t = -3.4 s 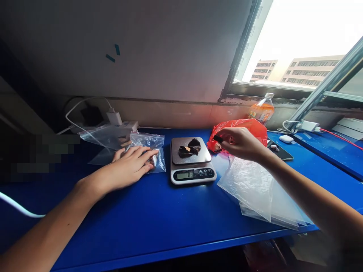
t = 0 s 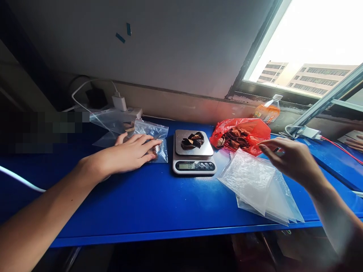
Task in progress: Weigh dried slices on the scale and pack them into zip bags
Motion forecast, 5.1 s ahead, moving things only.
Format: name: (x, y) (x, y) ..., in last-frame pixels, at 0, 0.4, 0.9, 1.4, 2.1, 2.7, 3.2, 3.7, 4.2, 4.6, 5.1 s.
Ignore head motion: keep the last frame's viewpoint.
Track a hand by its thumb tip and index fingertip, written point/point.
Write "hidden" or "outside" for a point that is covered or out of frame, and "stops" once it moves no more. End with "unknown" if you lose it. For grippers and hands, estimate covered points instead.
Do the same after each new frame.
clear zip bag: (248, 180) (245, 181) (211, 172) (174, 205) (193, 215) (193, 220) (165, 202) (159, 220) (160, 213) (159, 205) (157, 194)
bunch of dried brown slices: (192, 141) (192, 141) (192, 141) (192, 141) (192, 141) (192, 141) (192, 141) (192, 144) (194, 134) (185, 150) (180, 151)
left hand: (154, 151)/(160, 141) (152, 151)/(158, 140) (161, 142)/(169, 132) (178, 152)/(180, 144) (177, 159)/(181, 163) (170, 165)/(175, 170) (157, 156)/(144, 165) (160, 171)/(167, 181) (164, 163)/(170, 171) (167, 158)/(175, 162) (169, 153)/(170, 152)
right hand: (259, 151)/(259, 151) (249, 160)/(250, 162) (232, 141)/(231, 143) (184, 149)/(181, 146) (183, 163)/(183, 158) (185, 170)/(173, 162) (187, 156)/(186, 151) (189, 147)/(184, 137) (193, 136)/(189, 134) (184, 149)/(182, 151) (183, 151)/(181, 148)

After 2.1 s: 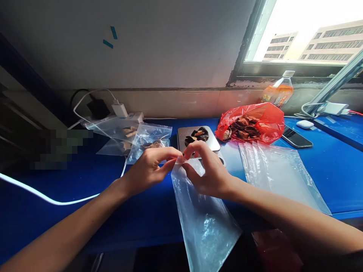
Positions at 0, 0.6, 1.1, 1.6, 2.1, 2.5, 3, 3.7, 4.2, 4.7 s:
clear zip bag: (203, 218) (204, 223) (172, 207) (169, 224) (170, 216) (166, 210) (162, 199) (161, 199) stops
bunch of dried brown slices: (197, 137) (197, 137) (197, 137) (196, 140) (196, 131) (186, 149) (181, 151) (184, 157) (187, 155) (181, 171)
left hand: (180, 160)/(185, 162) (173, 168)/(179, 172) (156, 161)/(145, 171) (165, 174)/(173, 184) (168, 165)/(175, 172) (170, 160)/(179, 163) (171, 154)/(173, 153) (172, 157)/(174, 145) (171, 156)/(175, 142) (171, 158)/(178, 146)
right hand: (187, 163)/(185, 159) (190, 170)/(175, 164) (190, 155)/(187, 151) (193, 145)/(187, 134) (194, 133)/(191, 131) (185, 149)/(184, 151) (184, 151)/(183, 147) (176, 169)/(188, 160) (184, 168)/(183, 152) (183, 169)/(180, 169)

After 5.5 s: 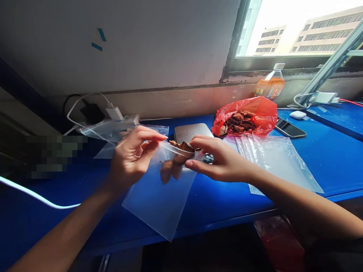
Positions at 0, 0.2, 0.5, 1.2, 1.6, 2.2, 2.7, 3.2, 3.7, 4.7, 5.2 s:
clear zip bag: (162, 187) (162, 190) (164, 187) (171, 176) (173, 182) (174, 189) stops
bunch of dried brown slices: (175, 160) (176, 163) (173, 170) (169, 177) (166, 194) (166, 203) (164, 203) stops
left hand: (161, 144)/(167, 142) (161, 145)/(167, 144) (161, 139)/(165, 139) (157, 135)/(149, 127) (158, 134)/(157, 130) (164, 139)/(162, 140) (164, 138)/(161, 139) (163, 138)/(160, 137) (165, 139)/(161, 138) (165, 138)/(156, 147) (166, 137)/(156, 147)
right hand: (184, 166)/(189, 162) (183, 163)/(189, 148) (191, 151)/(190, 155) (189, 149)/(191, 138) (190, 155)/(196, 139) (192, 155)/(213, 155) (192, 156)/(209, 156) (192, 156)/(212, 147) (192, 160)/(207, 166) (193, 158)/(210, 160) (193, 158)/(209, 160)

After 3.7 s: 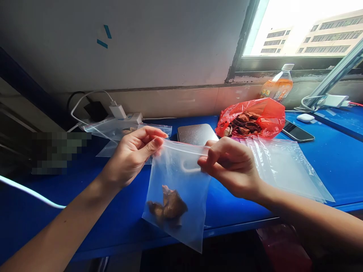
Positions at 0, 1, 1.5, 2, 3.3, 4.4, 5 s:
clear zip bag: (178, 193) (178, 193) (177, 192) (177, 192) (176, 190) (173, 179) (175, 184)
bunch of dried brown slices: (168, 207) (168, 206) (168, 205) (167, 206) (166, 206) (163, 200) (164, 205)
left hand: (169, 140)/(165, 139) (170, 139)/(159, 148) (170, 139)/(159, 148) (170, 139)/(160, 148) (170, 139)/(160, 147) (150, 133)/(145, 158) (151, 138)/(148, 160)
right hand: (197, 164)/(213, 171) (198, 161)/(217, 164) (198, 161)/(216, 164) (198, 161)/(216, 163) (197, 161)/(213, 163) (196, 160)/(217, 150) (197, 167)/(216, 146)

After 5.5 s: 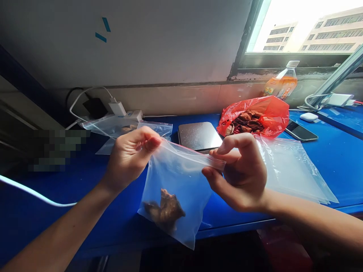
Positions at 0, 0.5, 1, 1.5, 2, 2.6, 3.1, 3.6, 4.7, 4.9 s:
clear zip bag: hidden (178, 206) (175, 208) (174, 208) (175, 207) (176, 202) (171, 188) hidden (210, 213) (209, 214)
bunch of dried brown slices: hidden (166, 215) hidden hidden hidden hidden hidden hidden (206, 230) (207, 231)
right hand: (202, 170)/(226, 158) (198, 174)/(212, 165) (196, 177)/(209, 168) (196, 178)/(208, 168) (197, 177)/(207, 168) (201, 173)/(211, 164) (200, 173)/(219, 169) (207, 169)/(233, 166) (196, 163)/(189, 150) (196, 163)/(192, 153)

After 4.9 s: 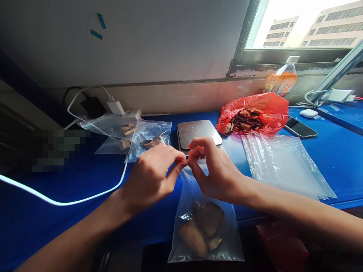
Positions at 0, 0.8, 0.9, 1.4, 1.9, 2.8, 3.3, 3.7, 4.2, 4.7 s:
clear zip bag: (205, 212) (133, 127) (141, 132) (145, 133) (146, 135) (148, 129) (156, 132) stops
bunch of dried brown slices: (201, 228) (145, 144) (144, 145) (148, 144) (147, 144) (153, 141) (157, 138) stops
left hand: (185, 161)/(186, 165) (103, 108)/(101, 107) (118, 113)/(111, 113) (134, 127)/(120, 112) (138, 126)/(128, 112) (167, 143)/(170, 143) (239, 184)/(235, 157) (189, 151)/(186, 134) (208, 177)/(221, 162) (196, 160)/(204, 150)
right hand: (194, 162)/(190, 151) (230, 113)/(239, 102) (216, 131)/(218, 133) (206, 159)/(202, 170) (220, 133)/(220, 141) (250, 106)/(253, 104) (226, 128)/(223, 123) (224, 139)/(216, 129) (230, 134)/(217, 125) unknown

